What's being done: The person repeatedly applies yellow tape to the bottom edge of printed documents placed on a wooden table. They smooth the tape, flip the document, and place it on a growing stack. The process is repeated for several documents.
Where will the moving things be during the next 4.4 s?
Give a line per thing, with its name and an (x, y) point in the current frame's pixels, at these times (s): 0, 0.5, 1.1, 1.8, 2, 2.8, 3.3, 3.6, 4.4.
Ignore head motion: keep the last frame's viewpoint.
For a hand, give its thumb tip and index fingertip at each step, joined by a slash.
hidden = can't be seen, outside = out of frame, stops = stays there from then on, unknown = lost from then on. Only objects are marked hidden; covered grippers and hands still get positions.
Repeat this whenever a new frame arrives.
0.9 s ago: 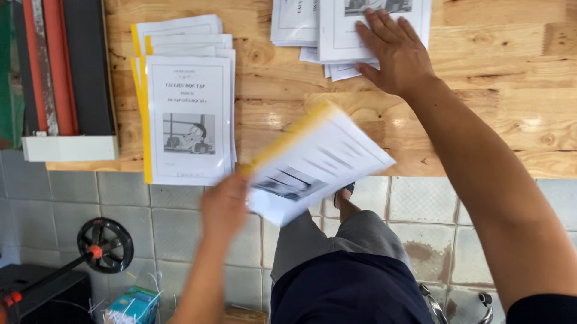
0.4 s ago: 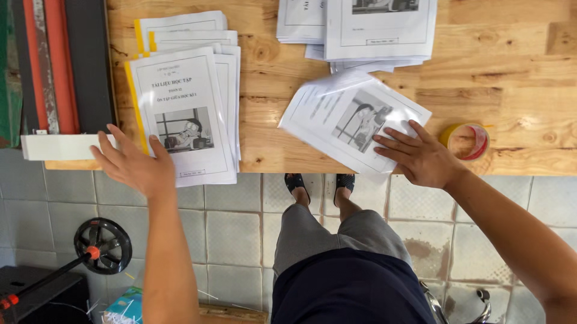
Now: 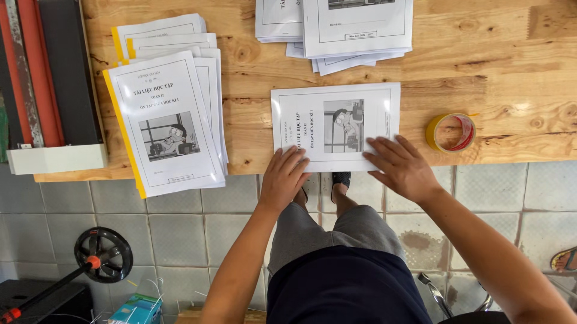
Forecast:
roll of yellow tape: (451, 132) (451, 132) (374, 200) (368, 222) (379, 239) (465, 170) (487, 161) (479, 162) (476, 162)
left hand: (311, 173)/(307, 158) (311, 171)/(306, 161) (341, 170)/(353, 154) (266, 187)/(271, 187) (242, 181)/(247, 181) (240, 177)/(243, 176) (276, 171)/(262, 159) (277, 164)/(271, 156) (276, 161)/(272, 155)
right hand: (369, 172)/(365, 152) (370, 171)/(373, 151) (386, 225)/(382, 212) (370, 222)/(374, 230) (376, 221)/(379, 217) (444, 183)/(455, 180) (470, 172)/(483, 172) (466, 171)/(481, 170) (463, 172)/(476, 171)

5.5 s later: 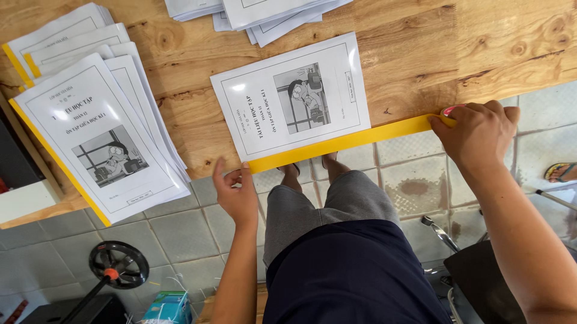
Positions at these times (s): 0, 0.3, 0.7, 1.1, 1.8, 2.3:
roll of yellow tape: (455, 117) (458, 114) (459, 113) (459, 139) (459, 183) (434, 88)
left hand: (245, 167)/(226, 161) (251, 166)/(218, 162) (371, 132)/(328, 88) (375, 128)/(322, 81) (372, 131)/(315, 87) (341, 174)/(329, 139)
right hand: (435, 121)/(451, 121) (437, 120)/(452, 120) (441, 116)/(458, 120) (441, 115)/(458, 122) (459, 167)/(451, 184) (379, 146)/(390, 115)

